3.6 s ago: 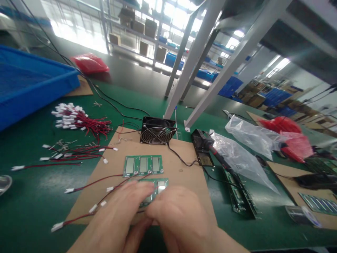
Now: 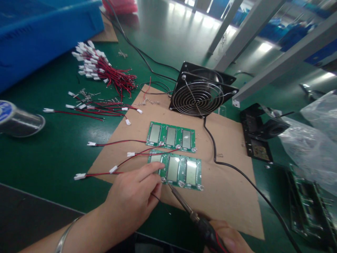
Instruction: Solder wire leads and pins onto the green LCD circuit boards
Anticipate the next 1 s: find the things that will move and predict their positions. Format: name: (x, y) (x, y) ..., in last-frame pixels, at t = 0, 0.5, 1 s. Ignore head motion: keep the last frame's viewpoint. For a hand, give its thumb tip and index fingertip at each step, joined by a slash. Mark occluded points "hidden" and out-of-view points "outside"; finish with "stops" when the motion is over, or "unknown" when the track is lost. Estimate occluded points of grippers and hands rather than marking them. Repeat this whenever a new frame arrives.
red and black wire lead with white connector: (156, 197) (157, 197) (165, 202)
left hand: (157, 180)/(160, 185) (157, 180)/(160, 184) (157, 196)/(163, 201)

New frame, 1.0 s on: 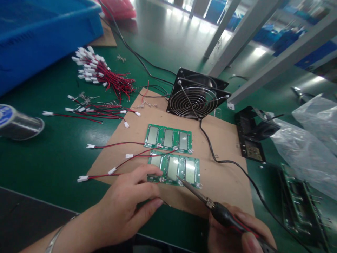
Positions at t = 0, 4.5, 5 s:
red and black wire lead with white connector: (162, 202) (134, 194) (134, 194)
red and black wire lead with white connector: hidden (108, 124) (131, 142)
left hand: (154, 196)/(159, 201) (106, 125)/(112, 115) (133, 130)/(131, 135)

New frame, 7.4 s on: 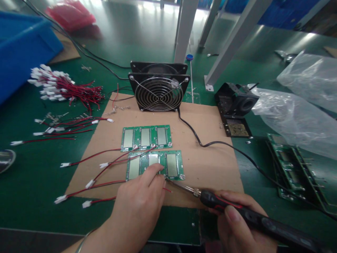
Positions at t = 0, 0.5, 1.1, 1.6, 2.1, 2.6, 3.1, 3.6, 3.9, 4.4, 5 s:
black and red soldering iron: (222, 205) (222, 205) (229, 206) (232, 207) (233, 207) (232, 207) (223, 216) (217, 218) (217, 218) (225, 219) (259, 191)
left hand: (160, 181)/(162, 182) (160, 180)/(163, 182) (161, 180)/(163, 182) (161, 180)/(163, 183) (162, 186)/(166, 190) (162, 181)/(165, 186) (162, 178)/(164, 180) stops
right hand: (225, 204)/(222, 197) (223, 203)/(221, 197) (235, 205)/(233, 199) (239, 207)/(236, 199) (241, 208)/(236, 199) (240, 208)/(236, 200) (230, 223)/(230, 211) (221, 225)/(223, 212) (219, 223)/(223, 212) (233, 229)/(233, 215) (276, 197)/(262, 180)

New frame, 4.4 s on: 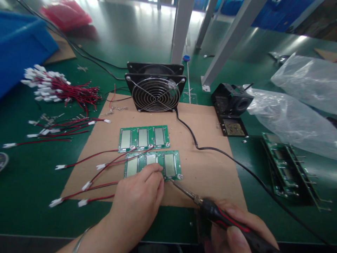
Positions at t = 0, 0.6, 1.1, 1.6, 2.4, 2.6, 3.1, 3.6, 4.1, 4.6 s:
black and red soldering iron: (221, 217) (252, 188) (281, 174) (299, 157) (267, 129) (253, 119) stops
green three-LCD circuit board panel: (143, 138) (143, 138) (143, 138) (143, 138) (144, 137) (143, 138) (48, 99) outside outside outside
red and black wire lead with white connector: (111, 197) (105, 203) (38, 238) (86, 220) (86, 220) (86, 220) (86, 220) hidden hidden hidden
left hand: (160, 177)/(163, 178) (160, 179)/(163, 180) (143, 188)/(157, 178) (94, 114)/(102, 112) (128, 139)/(130, 127) (127, 141)/(129, 132) (23, 99)/(18, 101) outside outside outside
right hand: (229, 226)/(229, 213) (270, 193)/(257, 178) (294, 169)/(277, 160) (305, 148)/(292, 142) (259, 115)/(247, 116) (220, 119)/(222, 121) (141, 128)/(138, 125) (67, 107)/(73, 107) (68, 111)/(76, 107) (83, 125)/(94, 121)

